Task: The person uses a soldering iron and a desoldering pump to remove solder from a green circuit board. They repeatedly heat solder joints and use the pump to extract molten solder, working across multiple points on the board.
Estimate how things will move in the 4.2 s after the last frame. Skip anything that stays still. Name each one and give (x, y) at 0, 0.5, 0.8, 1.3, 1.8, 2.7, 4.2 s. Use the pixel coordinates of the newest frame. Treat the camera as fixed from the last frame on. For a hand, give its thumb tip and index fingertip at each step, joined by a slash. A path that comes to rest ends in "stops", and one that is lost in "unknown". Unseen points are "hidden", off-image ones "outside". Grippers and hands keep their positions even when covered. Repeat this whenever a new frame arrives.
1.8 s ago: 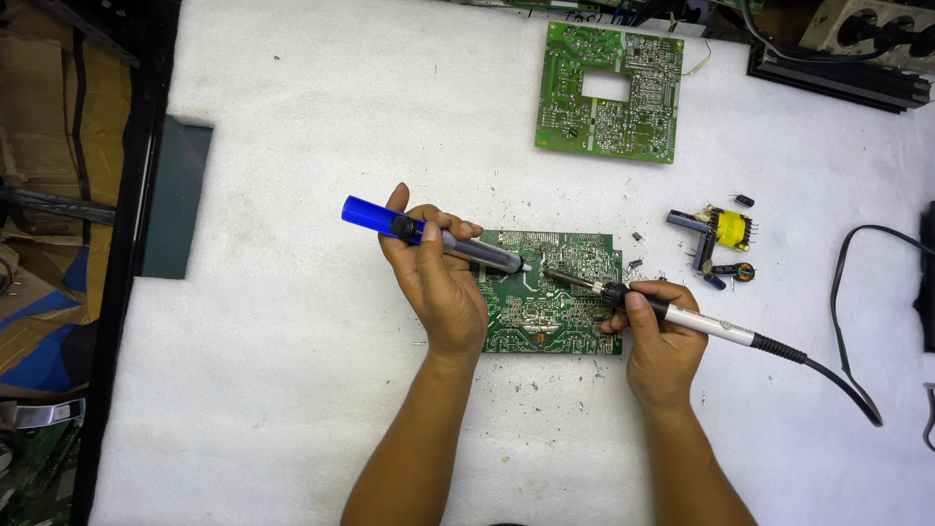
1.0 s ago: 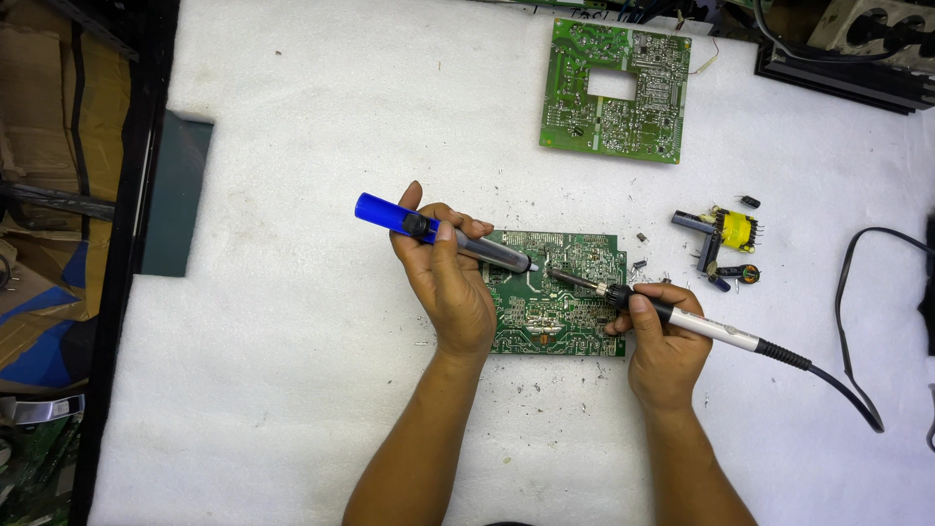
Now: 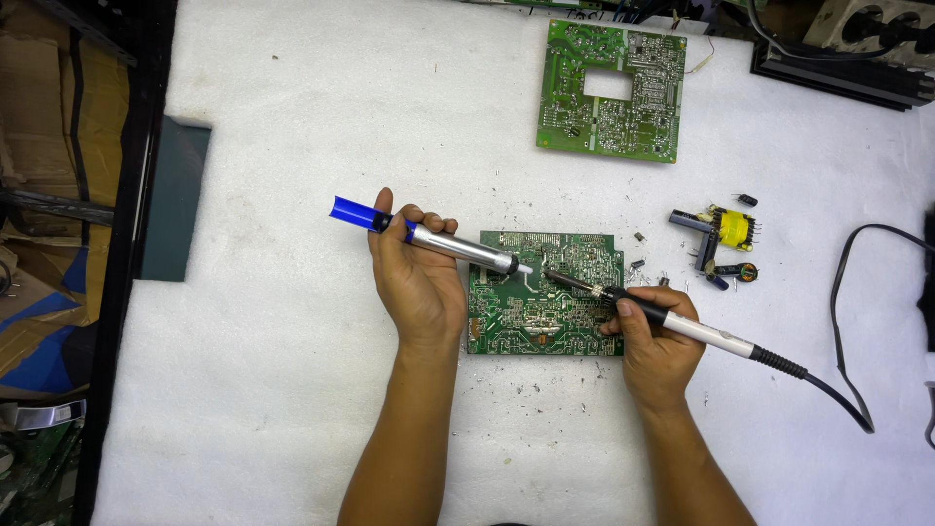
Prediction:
blue and silver desoldering pump: (430, 240) (463, 260) (482, 272) (487, 273) (492, 273) (436, 245) (441, 244)
soldering iron with silver and black handle: (666, 320) (676, 344) (660, 347) (658, 349) (651, 352) (714, 315) (664, 327)
left hand: (399, 221)/(388, 196) (427, 240)/(420, 202) (452, 255)/(444, 210) (464, 260)/(449, 212) (474, 265)/(457, 217) (431, 239)/(405, 200) (443, 241)/(415, 201)
right hand: (619, 303)/(629, 297) (637, 325)/(658, 303) (599, 339)/(639, 301) (597, 336)/(636, 303) (596, 331)/(633, 305) (708, 293)/(678, 284) (632, 304)/(623, 294)

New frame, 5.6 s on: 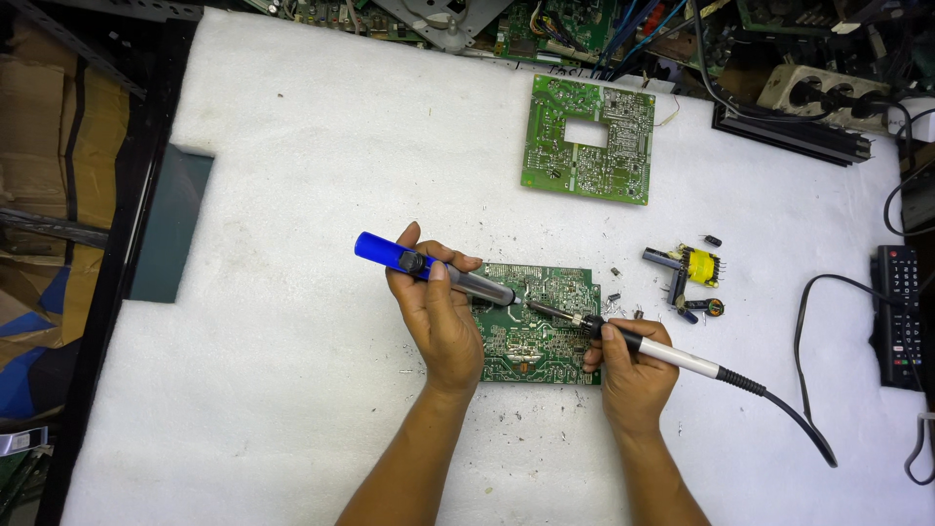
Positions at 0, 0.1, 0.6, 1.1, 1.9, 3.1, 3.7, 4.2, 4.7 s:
blue and silver desoldering pump: (438, 272) (439, 272) (441, 273) (440, 274) (471, 273) (426, 268) (435, 261) (440, 267) (445, 267)
soldering iron with silver and black handle: (643, 345) (642, 345) (642, 346) (641, 344) (659, 333) (654, 340) (657, 342) (652, 345) (649, 343)
left hand: (437, 269)/(414, 232) (437, 270)/(414, 233) (443, 270)/(418, 233) (451, 271)/(416, 233) (482, 273)/(466, 236) (433, 258)/(401, 222) (439, 252)/(404, 213) (443, 253)/(411, 216) (447, 254)/(414, 217)
right hand: (607, 328)/(615, 326) (607, 329)/(615, 327) (607, 327)/(615, 330) (607, 324)/(611, 331) (650, 317)/(633, 329) (637, 319)/(626, 326) (638, 320)/(632, 325) (630, 320)/(626, 329) (627, 322)/(623, 329)

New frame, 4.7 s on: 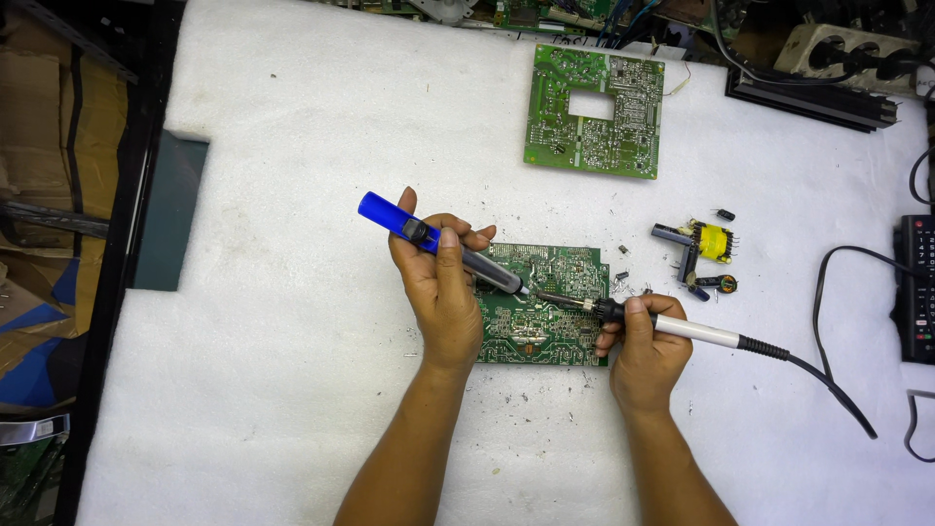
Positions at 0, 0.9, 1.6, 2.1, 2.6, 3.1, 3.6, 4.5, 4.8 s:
soldering iron with silver and black handle: (657, 321) (654, 340) (643, 357) (656, 329) (657, 326) (657, 330) stops
left hand: (445, 234)/(411, 196) (448, 236)/(413, 198) (457, 243)/(417, 204) (453, 241)/(415, 203) (449, 240)/(412, 201) (449, 240)/(409, 201) (450, 241)/(410, 200) (457, 243)/(420, 204) (465, 245)/(426, 204)
right hand: (635, 300)/(630, 307) (618, 315)/(625, 320) (603, 332)/(612, 326) (628, 308)/(626, 315) (631, 303)/(626, 312) (627, 306)/(627, 313) (613, 316)/(619, 322) stops

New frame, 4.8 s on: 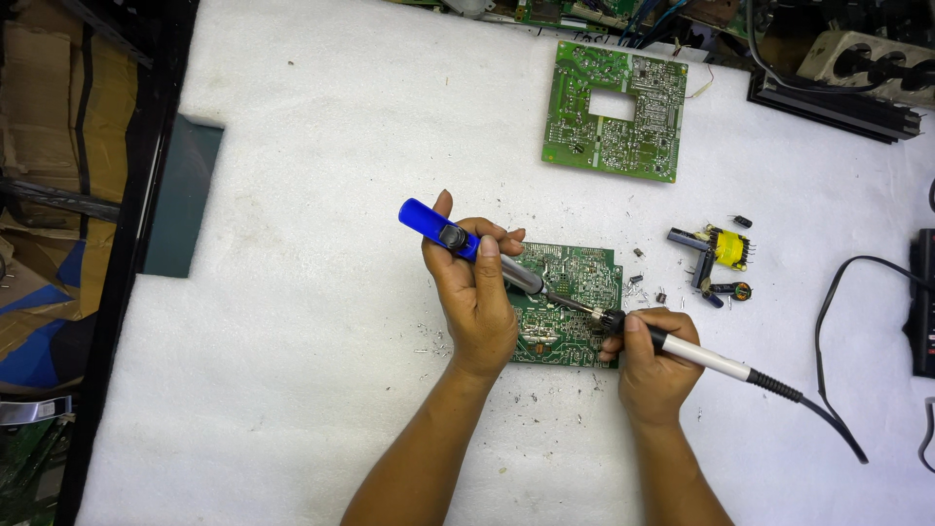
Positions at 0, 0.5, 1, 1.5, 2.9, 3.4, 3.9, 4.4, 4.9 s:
blue and silver desoldering pump: (475, 250) (417, 251) (366, 260) (441, 253) (469, 255) (404, 258) (360, 259) (455, 251) (457, 249)
soldering iron with silver and black handle: (668, 342) (690, 337) (672, 336) (664, 337) (662, 351) (697, 331) (681, 328) (679, 328) (676, 335)
left hand: (484, 243)/(446, 199) (397, 246)/(415, 207) (337, 240)/(317, 202) (420, 244)/(413, 204) (478, 255)/(454, 210) (349, 270)/(424, 232) (322, 244)/(316, 208) (449, 242)/(431, 205) (455, 241)/(436, 207)
right hand: (632, 319)/(636, 326) (666, 307)/(659, 315) (647, 310)/(643, 314) (635, 312)/(633, 314) (627, 325)/(626, 323) (677, 302)/(664, 306) (661, 301)/(647, 305) (656, 301)/(644, 307) (646, 309)/(642, 314)

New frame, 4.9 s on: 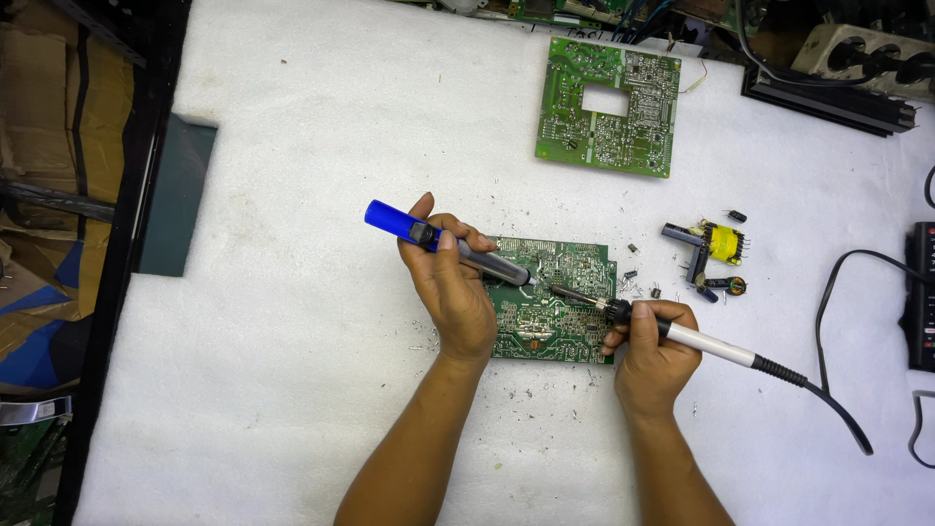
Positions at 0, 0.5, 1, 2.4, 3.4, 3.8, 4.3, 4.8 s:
soldering iron with silver and black handle: (671, 330) (668, 332) (665, 337) (649, 360) (643, 367) (642, 370) (650, 360) (649, 360)
right hand: (641, 304)/(637, 309) (633, 306)/(635, 309) (625, 311)/(630, 315) (609, 323)/(618, 327) (601, 330)/(614, 326) (600, 331)/(613, 328) (610, 323)/(617, 323) (610, 324)/(618, 324)

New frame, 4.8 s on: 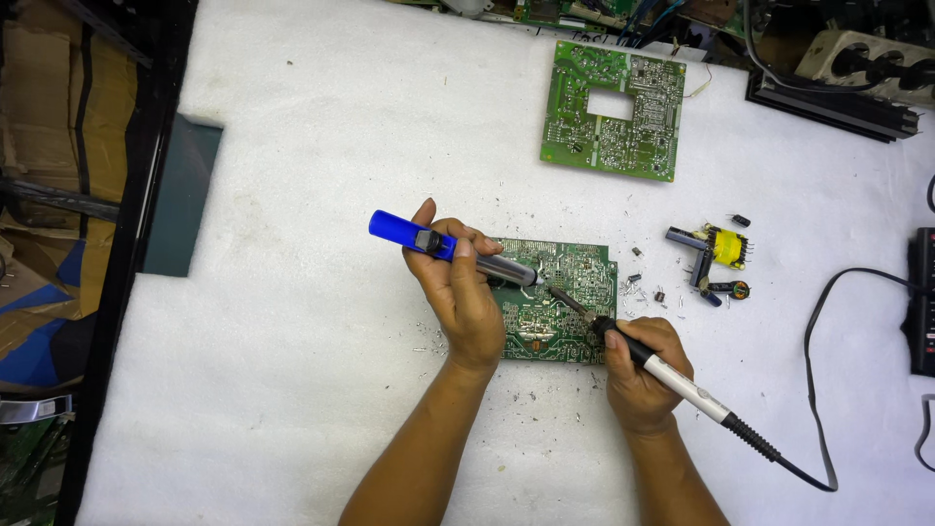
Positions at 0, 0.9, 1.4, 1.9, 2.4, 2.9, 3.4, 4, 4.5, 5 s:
blue and silver desoldering pump: (454, 250) (469, 253) (395, 255) (366, 255) (437, 269) (456, 280) (456, 274) (439, 260) (453, 246) (456, 247)
soldering iron with silver and black handle: (653, 364) (676, 332) (681, 321) (675, 316) (668, 348) (619, 354) (646, 351) (684, 326) (678, 293) (676, 293)
left hand: (466, 246)/(432, 208) (479, 250)/(449, 211) (317, 266)/(401, 221) (334, 233)/(308, 202) (374, 238)/(396, 210) (391, 248)/(418, 218) (394, 244)/(417, 223) (402, 242)/(397, 214) (452, 240)/(423, 207) (459, 241)/(429, 205)
right hand: (613, 328)/(621, 327) (643, 308)/(638, 308) (662, 296)/(648, 298) (655, 291)/(638, 295) (636, 323)/(647, 300) (567, 346)/(594, 312) (590, 334)/(633, 304) (657, 304)/(667, 274) (661, 283)/(639, 277) (655, 281)/(634, 277)

